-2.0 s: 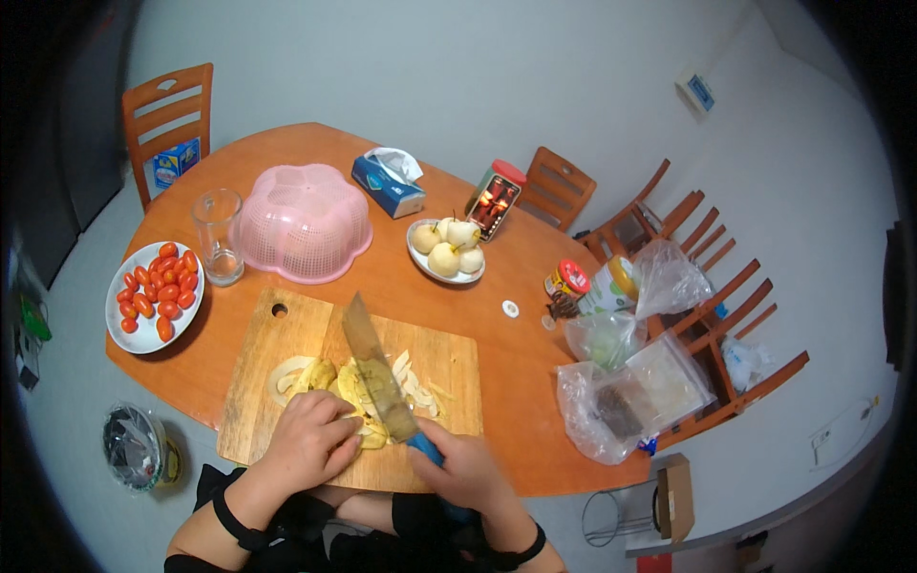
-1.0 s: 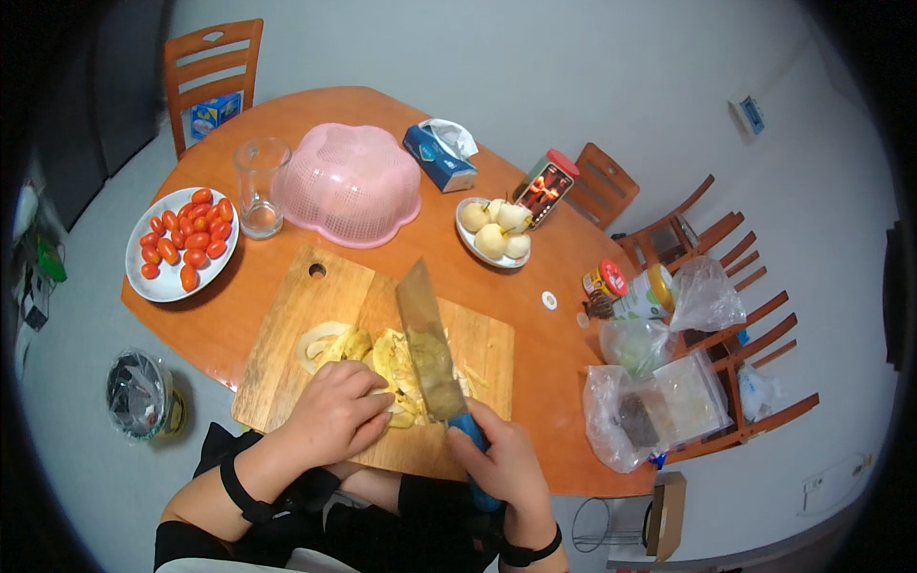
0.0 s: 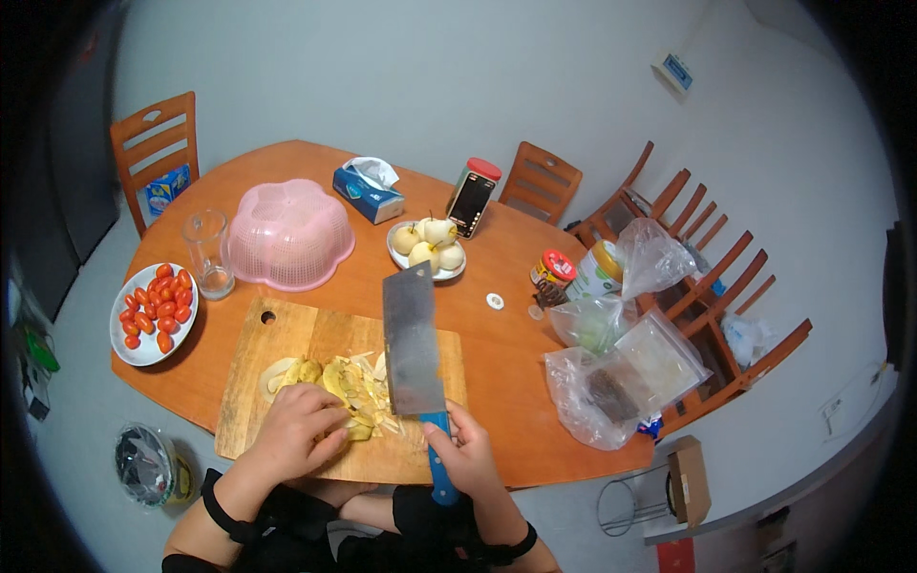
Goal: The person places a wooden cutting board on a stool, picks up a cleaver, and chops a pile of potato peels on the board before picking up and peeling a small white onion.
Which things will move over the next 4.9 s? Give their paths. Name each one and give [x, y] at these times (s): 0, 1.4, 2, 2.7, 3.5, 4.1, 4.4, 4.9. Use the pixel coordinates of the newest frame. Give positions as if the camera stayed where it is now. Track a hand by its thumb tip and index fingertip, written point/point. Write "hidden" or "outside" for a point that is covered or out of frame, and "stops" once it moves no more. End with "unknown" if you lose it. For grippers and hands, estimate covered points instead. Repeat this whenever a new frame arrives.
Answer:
cleaver with blue handle: [417, 372] [434, 393] [433, 394] [435, 392] [433, 379] [392, 377] [400, 369] [386, 376]
left hand: [343, 436]/[344, 417] [341, 438]/[341, 406] [340, 434]/[338, 411] [367, 414]/[352, 390] [344, 450]/[350, 414] [359, 441]/[360, 403] stops
right hand: [424, 426]/[424, 402] [443, 444]/[435, 424] [442, 445]/[434, 425] [444, 445]/[436, 426] [448, 448]/[451, 406] [415, 438]/[417, 405] [419, 433]/[426, 395] [408, 437]/[414, 399]

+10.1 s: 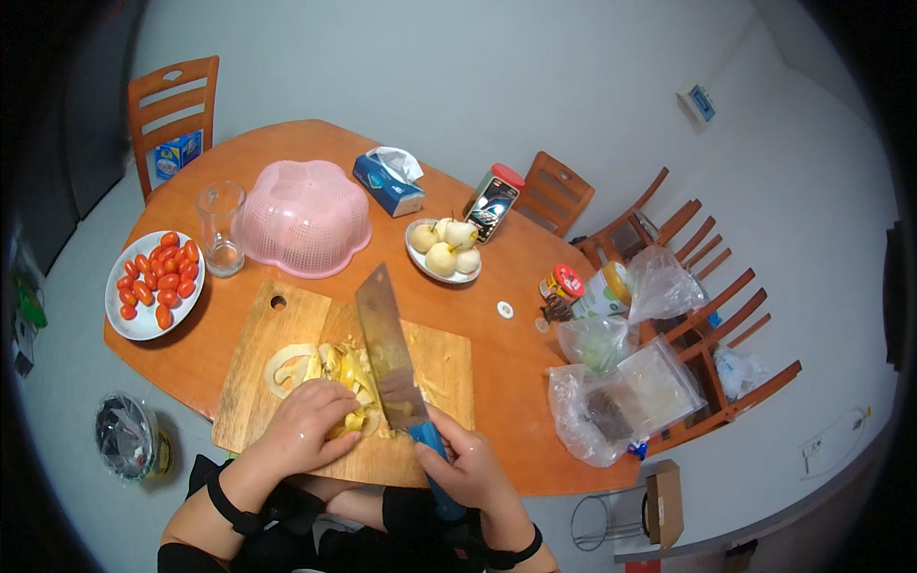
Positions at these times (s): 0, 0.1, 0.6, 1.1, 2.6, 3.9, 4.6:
cleaver with blue handle: [396, 375] [389, 379] [393, 378] [386, 380] [397, 381] [459, 384] [418, 393]
right hand: [417, 448]/[419, 405] [408, 446]/[412, 403] [415, 446]/[418, 404] [405, 446]/[409, 402] [414, 439]/[421, 401] [466, 430]/[471, 401] [436, 451]/[437, 412]

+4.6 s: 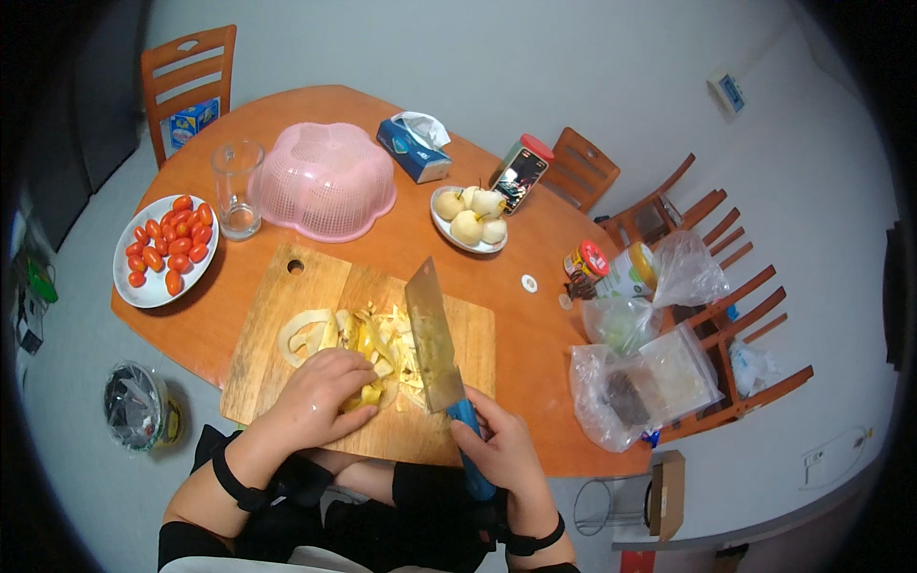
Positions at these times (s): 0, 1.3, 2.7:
right hand: [456, 426]/[459, 385] [454, 421]/[461, 378] [529, 298]/[534, 288]

